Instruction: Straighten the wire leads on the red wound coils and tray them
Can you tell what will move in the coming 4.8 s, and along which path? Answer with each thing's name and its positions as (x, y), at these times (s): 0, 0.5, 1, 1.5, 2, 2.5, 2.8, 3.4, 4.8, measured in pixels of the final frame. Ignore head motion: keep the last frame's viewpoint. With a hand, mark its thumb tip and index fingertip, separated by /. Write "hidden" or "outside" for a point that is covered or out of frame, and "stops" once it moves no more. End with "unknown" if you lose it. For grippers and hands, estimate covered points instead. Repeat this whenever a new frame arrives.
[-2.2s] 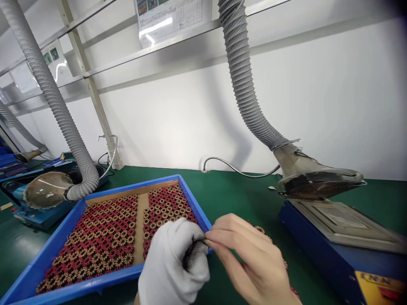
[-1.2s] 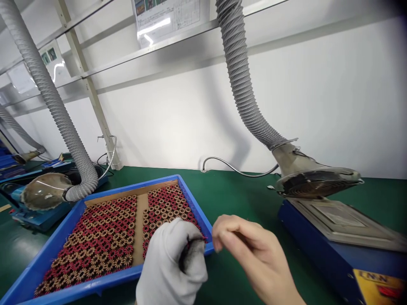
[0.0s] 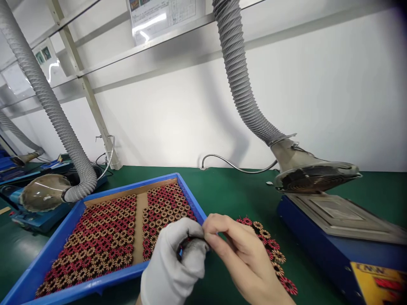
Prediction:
red wound coil: (185, 244) (186, 239) (186, 234) (193, 226) (182, 236) (178, 234) (189, 216) (182, 234) (181, 236)
left hand: (194, 243)/(205, 247) (186, 220)/(197, 221) (185, 222)/(187, 218) (193, 244)/(196, 221) (158, 213)/(164, 208) (153, 208)/(154, 208) (179, 227)/(172, 200) (162, 211)/(165, 213) (174, 239)/(177, 215)
right hand: (211, 229)/(212, 246) (200, 226)/(197, 220) (190, 225)/(185, 215) (201, 219)/(192, 211) (189, 233)/(183, 222) (186, 226)/(178, 218) (194, 213)/(188, 206) (187, 224)/(185, 220) (178, 240)/(181, 215)

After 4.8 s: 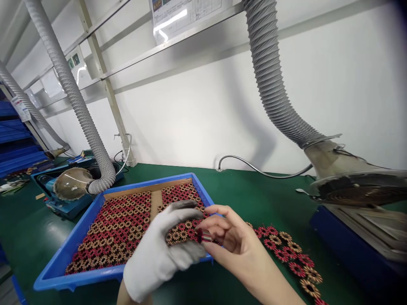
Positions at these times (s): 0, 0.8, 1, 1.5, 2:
red wound coil: (204, 236) (205, 235) (203, 236) (208, 230) (137, 189)
left hand: (197, 237)/(201, 214) (204, 225)/(204, 219) (203, 218)/(195, 215) (219, 249)/(215, 217) (148, 190)/(143, 184)
right hand: (201, 239)/(203, 214) (209, 229)/(207, 218) (208, 232)/(204, 220) (214, 221)/(206, 216) (243, 208)/(216, 230)

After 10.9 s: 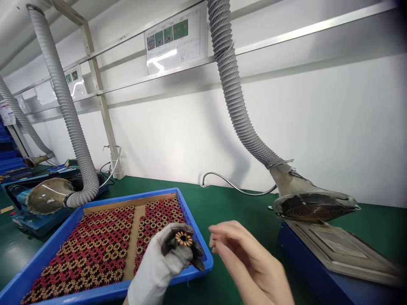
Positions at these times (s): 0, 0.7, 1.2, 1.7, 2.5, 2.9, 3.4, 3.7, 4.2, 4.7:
copper wound coil: (183, 240) (199, 261) (199, 270) (192, 253) (193, 248) (193, 250) (191, 249) (192, 249) (187, 248) (187, 252)
left hand: (199, 242)/(192, 232) (212, 289)/(208, 257) (213, 277)/(207, 267) (210, 274)/(198, 250) (190, 240)/(198, 244) (193, 244)/(201, 249) (188, 240)/(198, 250) (189, 241)/(200, 245) (193, 252)/(201, 243) (203, 262)/(193, 250)
right hand: (219, 239)/(209, 238) (221, 236)/(215, 252) (206, 242)/(203, 263) unknown

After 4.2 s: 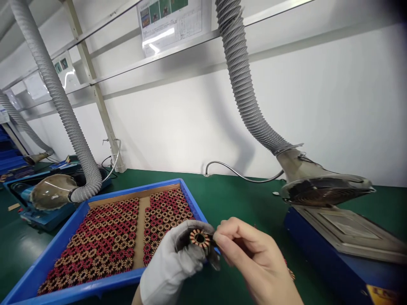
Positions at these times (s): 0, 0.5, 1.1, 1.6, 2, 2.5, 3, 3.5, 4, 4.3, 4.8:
copper wound coil: (200, 240) (199, 243) (202, 240) (208, 244) (209, 246) (209, 243) (208, 241) (206, 242) (198, 247) (203, 250) (206, 242)
left hand: (207, 245)/(213, 234) (218, 255)/(205, 241) (230, 255)/(208, 232) (202, 237)/(213, 239) (200, 239)/(212, 239) (203, 237)/(214, 243) (203, 234)/(213, 236) (217, 249)/(220, 233) (212, 254)/(205, 241) (227, 271)/(208, 240) (203, 234)/(208, 235)
right hand: (214, 231)/(218, 257) (218, 234)/(216, 250) (211, 233)/(214, 255) (216, 231)/(218, 253) (214, 232)/(220, 261) (214, 228)/(219, 256) (219, 220)/(222, 246) (213, 233)/(213, 254) (216, 231)/(222, 256) (208, 241)/(208, 259) (218, 233)/(215, 254)

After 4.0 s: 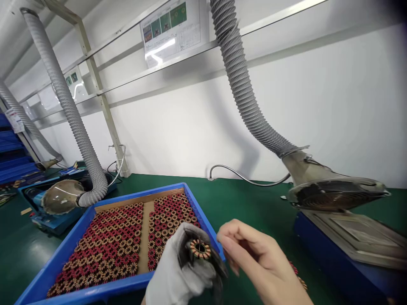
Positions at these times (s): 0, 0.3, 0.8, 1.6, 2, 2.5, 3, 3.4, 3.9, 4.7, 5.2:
copper wound coil: (200, 250) (205, 253) (207, 245) (209, 245) (207, 245) (199, 240) (211, 260) (212, 259) (208, 251) (191, 255) (192, 258)
left hand: (213, 256)/(208, 245) (229, 274)/(210, 244) (204, 237)/(209, 239) (200, 236)/(210, 242) (200, 236)/(211, 239) (201, 248)/(211, 232) (230, 260)/(219, 260) (230, 264)/(221, 260) (223, 254)/(218, 255) (200, 250)/(205, 252) (192, 257)/(206, 257)
right hand: (216, 234)/(223, 259) (209, 244)/(210, 262) (218, 235)/(216, 257) (216, 230)/(211, 246) (213, 231)/(216, 254) (213, 233)/(217, 254) (210, 247)/(200, 260) (216, 247)/(201, 250) (207, 250)/(216, 260) (218, 248)/(207, 246) (213, 246)/(210, 253)

